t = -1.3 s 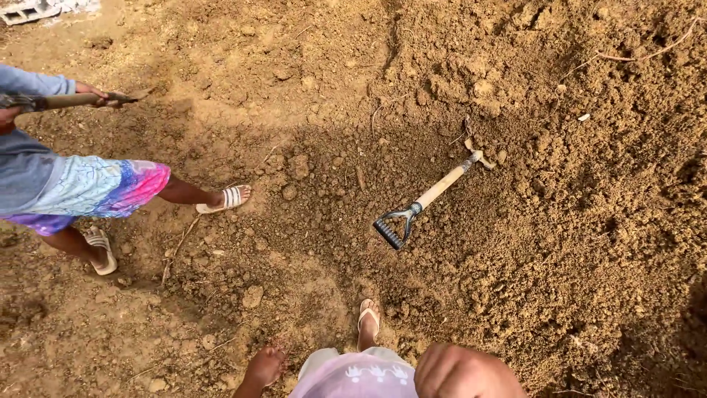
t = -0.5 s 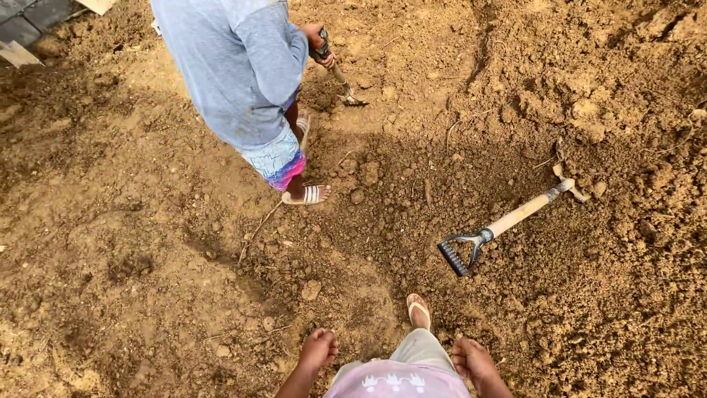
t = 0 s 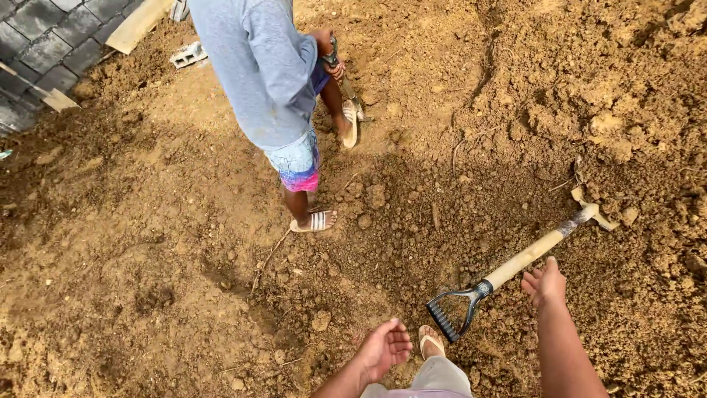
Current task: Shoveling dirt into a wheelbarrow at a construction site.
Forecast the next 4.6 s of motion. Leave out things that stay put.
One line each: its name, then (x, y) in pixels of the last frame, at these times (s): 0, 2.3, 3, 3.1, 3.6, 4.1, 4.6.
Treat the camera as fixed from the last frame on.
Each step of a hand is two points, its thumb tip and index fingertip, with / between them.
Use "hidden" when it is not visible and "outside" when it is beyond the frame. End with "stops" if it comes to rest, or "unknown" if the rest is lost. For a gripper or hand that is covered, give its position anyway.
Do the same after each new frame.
wooden shovel with black D-grip: (528, 256) (518, 265) (513, 265) (512, 264) (511, 262) (515, 267) (518, 259)
left hand: (394, 319)/(403, 330) (402, 314)/(408, 326) (402, 305)/(411, 315) (400, 303)/(408, 312) (399, 297)/(407, 306) (399, 308)/(405, 318) (397, 307)/(402, 314)
right hand: (553, 258)/(545, 266) (516, 256)/(529, 268) (540, 236)/(541, 240) (539, 237)/(540, 239) (542, 231)/(541, 235) (543, 235)/(543, 240) (548, 225)/(546, 233)

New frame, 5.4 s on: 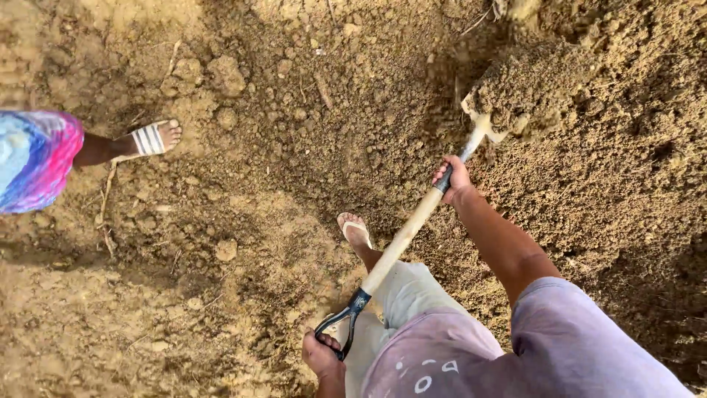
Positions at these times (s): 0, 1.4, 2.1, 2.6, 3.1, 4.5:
wooden shovel with black D-grip: (429, 205) outside outside outside outside outside
left hand: (309, 331)/(319, 339) outside outside outside outside outside
right hand: (444, 155)/(447, 163) outside outside outside outside outside

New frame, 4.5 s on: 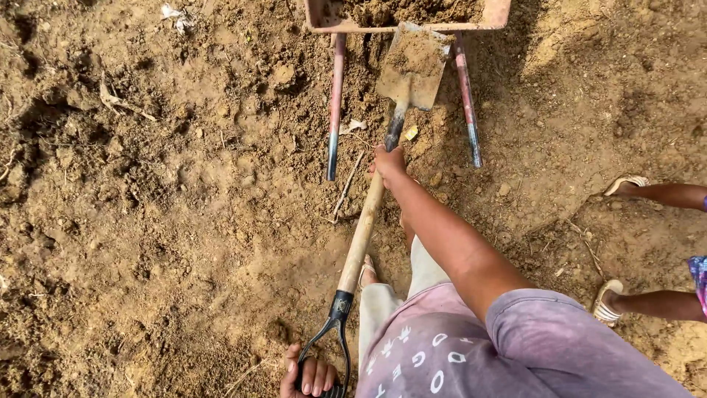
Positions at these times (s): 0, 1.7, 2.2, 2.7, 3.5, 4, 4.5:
wooden shovel with black D-grip: (376, 193) (413, 277) (413, 322) outside outside outside outside
right hand: (379, 147)/(387, 148) (463, 243)/(441, 255) (442, 308)/(435, 312) outside outside outside outside

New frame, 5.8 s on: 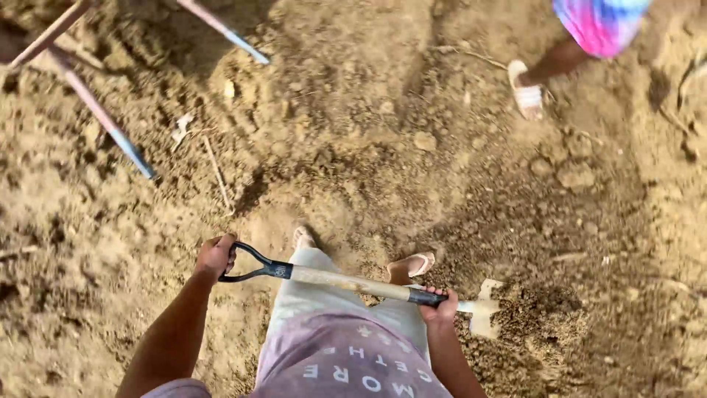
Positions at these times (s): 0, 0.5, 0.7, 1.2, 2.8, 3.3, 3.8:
wooden shovel with black D-grip: (381, 290) (246, 244) (183, 185) (150, 129) (399, 352) (409, 287) (561, 300)
left hand: (234, 236)/(231, 252) (138, 379)/(144, 390) (172, 347)/(189, 344) (130, 301)/(140, 307) (296, 186)/(281, 199) unknown
right hand: (448, 285)/(443, 291) (269, 175)/(272, 183) (140, 109)/(148, 118) (111, 48)/(117, 59) (443, 378)/(432, 377) (467, 315)/(457, 312) (580, 309)/(572, 297)

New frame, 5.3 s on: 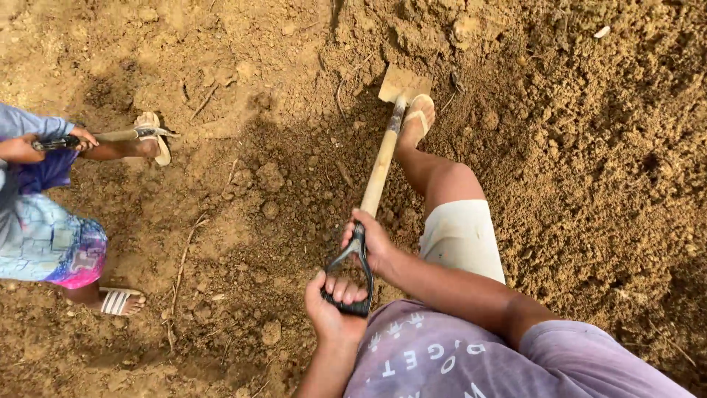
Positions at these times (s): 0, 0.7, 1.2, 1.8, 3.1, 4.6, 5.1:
wooden shovel with black D-grip: (378, 179) (380, 121) (375, 149) (387, 151) (382, 196) outside outside
left hand: (319, 274)/(326, 293) (337, 183)/(347, 196) (340, 230)/(350, 240) (358, 249)/(368, 260) (350, 325)/(358, 331) outside outside
right hand: (354, 212)/(352, 223) (365, 142)/(362, 153) (363, 185)/(366, 189) (378, 202)/(380, 205) (381, 159)/(381, 164) outside outside

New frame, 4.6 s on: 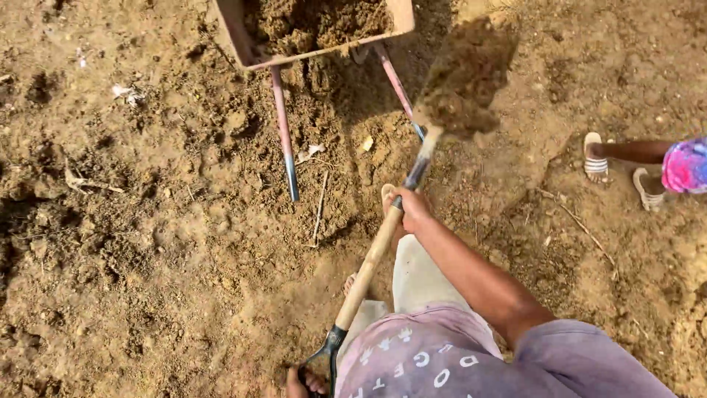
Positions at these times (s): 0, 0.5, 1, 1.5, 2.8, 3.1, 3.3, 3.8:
wooden shovel with black D-grip: (388, 227) (369, 136) (415, 239) (449, 356) (477, 383) (505, 336) (494, 340) outside
left hand: (295, 361)/(304, 373) (305, 282)/(311, 296) unknown
right hand: (393, 188)/(395, 189) (367, 83)/(372, 86) (432, 219)/(426, 222) (478, 360)/(472, 356) outside (512, 354)/(508, 353) (513, 379)/(512, 376) outside

